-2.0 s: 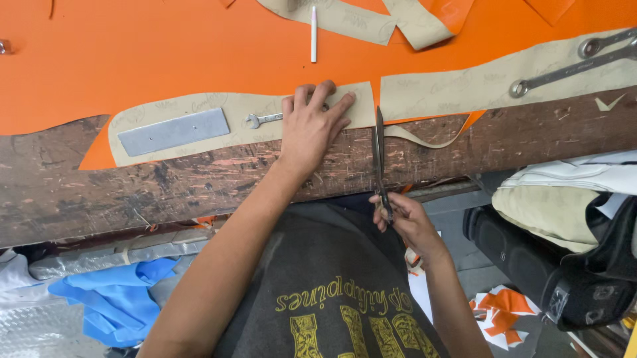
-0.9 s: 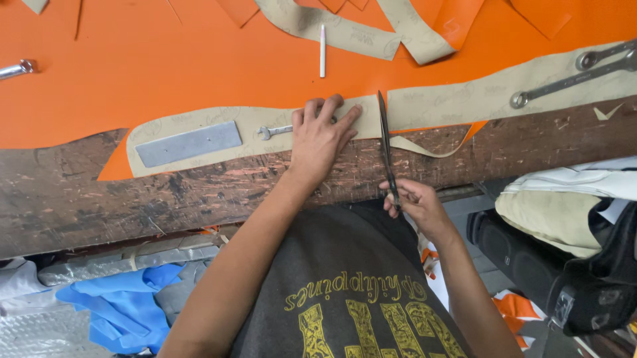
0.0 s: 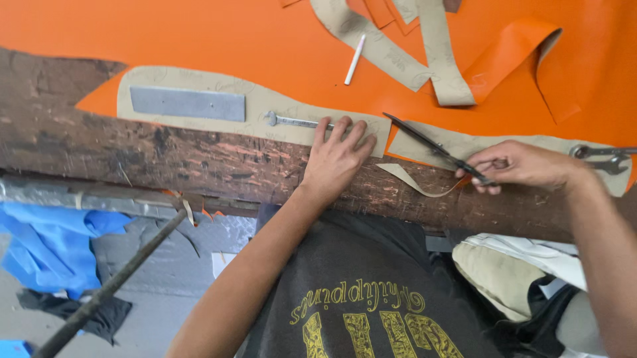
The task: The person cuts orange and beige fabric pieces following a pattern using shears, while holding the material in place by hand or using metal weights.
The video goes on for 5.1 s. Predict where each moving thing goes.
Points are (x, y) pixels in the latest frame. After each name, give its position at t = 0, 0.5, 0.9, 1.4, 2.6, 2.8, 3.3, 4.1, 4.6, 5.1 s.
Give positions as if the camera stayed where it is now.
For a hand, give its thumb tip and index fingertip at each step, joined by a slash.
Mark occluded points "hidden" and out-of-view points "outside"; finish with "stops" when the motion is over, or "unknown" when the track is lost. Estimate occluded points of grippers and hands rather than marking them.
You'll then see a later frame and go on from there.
large black shears: (441, 152) (463, 123) (445, 108) (428, 100) (373, 93) (370, 90) (360, 87) (334, 67) (332, 66) (310, 63)
left hand: (357, 152)/(369, 134) (365, 149)/(377, 125) (366, 145)/(372, 122) (370, 146)/(379, 122) (373, 142)/(378, 128) (372, 142)/(379, 126) (355, 141)/(365, 114) (237, 100)/(171, 86) (243, 105)/(177, 84) (246, 109)/(182, 86)
right hand: (475, 180)/(460, 173) (508, 149)/(490, 145) (492, 126)/(478, 128) (479, 115)/(464, 121) (419, 112)/(402, 112) (413, 111)/(401, 113) (397, 103)/(392, 108) (368, 88)/(363, 93) (369, 80)/(359, 84) (345, 71)/(336, 75)

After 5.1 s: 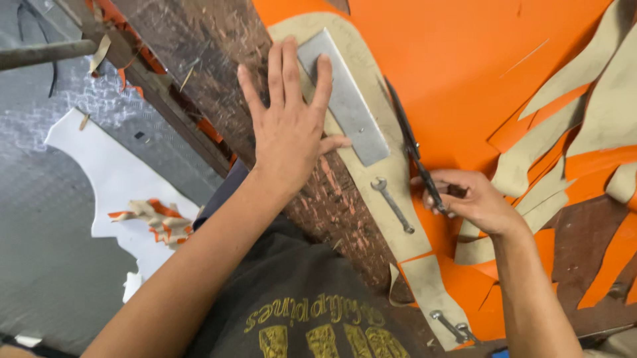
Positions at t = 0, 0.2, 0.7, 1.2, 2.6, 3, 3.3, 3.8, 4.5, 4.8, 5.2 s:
large black shears: (414, 151) (415, 146) (413, 127) (411, 114) (444, 82) (459, 74) (457, 62) (459, 59) (438, 69) (435, 67) outside
left hand: (350, 142)/(323, 54) (351, 144)/(323, 57) (355, 146)/(327, 63) (349, 149)/(326, 66) (345, 152)/(332, 73) (349, 158)/(338, 75) (344, 162)/(334, 80) (347, 170)/(327, 85) (346, 173)/(330, 87) (346, 175)/(330, 90) (348, 169)/(327, 89)
right hand: (436, 199)/(421, 184) (435, 194)/(421, 185) (440, 178)/(422, 168) (443, 161)/(425, 151) (501, 115)/(481, 111) (519, 102)/(498, 94) (515, 81)/(494, 76) (503, 47)/(483, 45) (481, 31)/(462, 34) (474, 31)/(458, 35) (487, 12)/(469, 14)

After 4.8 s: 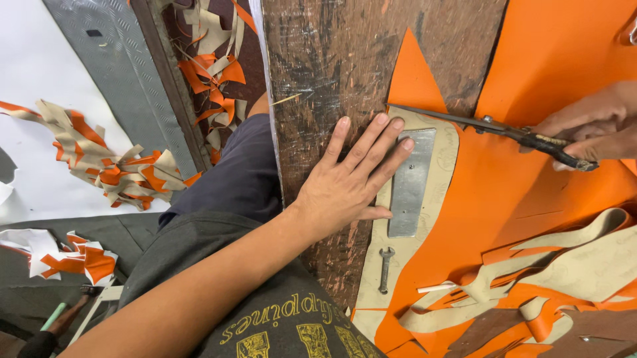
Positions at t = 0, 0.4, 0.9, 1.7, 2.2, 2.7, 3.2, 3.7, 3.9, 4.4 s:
large black shears: (493, 127) (541, 44) (476, 215) outside (354, 349) (372, 329) (402, 298) (410, 312) stops
rectangular metal plate: (411, 183) (411, 183) (411, 181) (369, 301) (379, 271) (403, 256) stops
ratcheting combination wrench: hidden hidden hidden outside outside outside outside (415, 329) (416, 314) (414, 304)
large combination wrench: (391, 326) (391, 326) (391, 326) (391, 326) (391, 326) (391, 326) (391, 326) (402, 307) (407, 314) (406, 311)
beige fabric pattern piece: (368, 322) (368, 322) (368, 322) (368, 322) (368, 322) (368, 322) (399, 305) (400, 297) (406, 304) (402, 292)
left hand: (389, 221)/(407, 140) (393, 217)/(406, 139) (389, 192)/(428, 175) (384, 327)/(393, 318) (390, 308)/(398, 306) (376, 311)/(388, 308) (389, 301)/(403, 300) (394, 289)/(402, 288) (393, 297)/(410, 296) (395, 295)/(410, 293)
right hand: (545, 112)/(523, 101) (581, 116)/(558, 103) (452, 254)/(438, 232) outside (330, 336)/(335, 330) (342, 323)/(347, 316) (380, 289)/(385, 289) (398, 287)/(404, 287) (401, 280)/(405, 281) (386, 285)/(399, 285)

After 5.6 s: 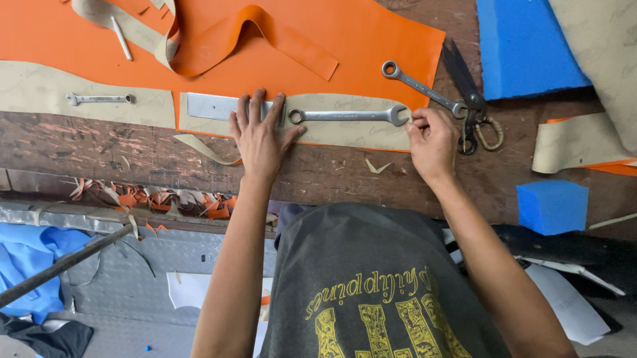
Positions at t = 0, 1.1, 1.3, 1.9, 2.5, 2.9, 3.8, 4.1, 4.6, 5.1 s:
beige fabric pattern piece: (297, 121) (295, 113) (292, 114) (291, 112) (296, 119) (299, 117) (295, 118) (294, 119) (290, 110) (288, 108)
left hand: (307, 125)/(282, 91) (348, 168)/(343, 135) (350, 169)/(343, 135) (358, 173)/(359, 139) (237, 128)/(228, 117) (190, 112)/(180, 112) (182, 110)/(176, 115) (188, 117)/(177, 111) (361, 167)/(368, 141) (353, 159)/(355, 129)
right hand: (409, 124)/(415, 115) (409, 141)/(409, 114) (408, 149)/(410, 121) (426, 147)/(411, 129) (420, 140)/(420, 121) (410, 137)/(413, 118) (405, 135)/(409, 114) (412, 134)/(414, 116) (411, 145)/(409, 125) (416, 149)/(408, 132)

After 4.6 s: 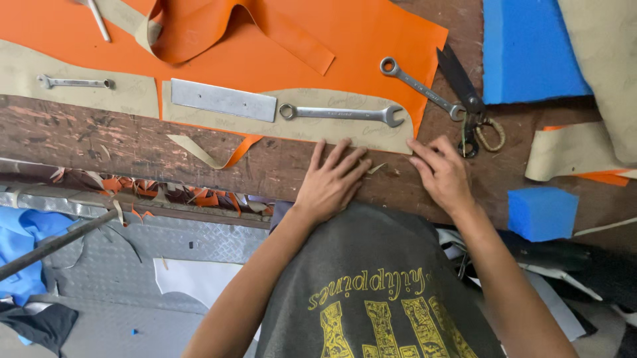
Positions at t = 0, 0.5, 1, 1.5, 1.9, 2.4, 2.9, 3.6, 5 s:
large black shears: (472, 103) (472, 103) (472, 103) (463, 106) (460, 103) (437, 141) (462, 193) (459, 183) (540, 181)
left hand: (360, 180)/(368, 154) (352, 172)/(356, 141) (360, 175)/(364, 143) (277, 166)/(271, 139) (204, 180)/(198, 171) (309, 128)/(276, 101) (355, 156)/(344, 142) (386, 161)/(375, 135) (455, 159)/(465, 124)
right hand: (411, 160)/(410, 140) (415, 163)/(408, 146) (409, 163)/(403, 148) (467, 146)/(484, 121) (467, 146)/(480, 132) (467, 184)/(458, 174) (518, 233)/(498, 222) (522, 201)/(499, 199) (569, 221)/(542, 207)

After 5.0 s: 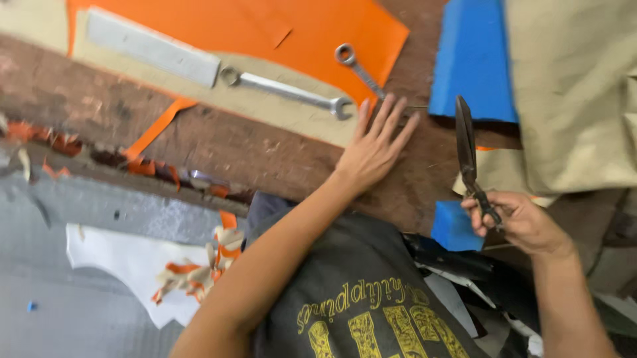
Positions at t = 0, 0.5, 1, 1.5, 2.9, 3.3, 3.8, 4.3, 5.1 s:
large black shears: (471, 179) (465, 192) (403, 191) (415, 169) (415, 122) (410, 120) (384, 112) (370, 121) (370, 121)
beige fabric pattern piece: (219, 82) (219, 82) (219, 82) (219, 82) (221, 73) (196, 67) (195, 70) (189, 69) (184, 68)
left hand: (398, 150)/(412, 114) (343, 203)/(364, 188) (269, 162)/(265, 145) (317, 116)/(301, 98) (60, 19)/(50, 25) (200, 81)/(185, 61) (270, 113)/(245, 87) (277, 116)/(249, 84) (298, 158)/(310, 131)
right hand: (488, 219)/(467, 204) (480, 239)/(458, 221) (443, 215)/(426, 214) (456, 187)/(444, 185) (433, 161)/(425, 148) (424, 159)/(417, 145) (389, 142)/(392, 128) (329, 132)/(331, 115) (326, 121)/(329, 103)

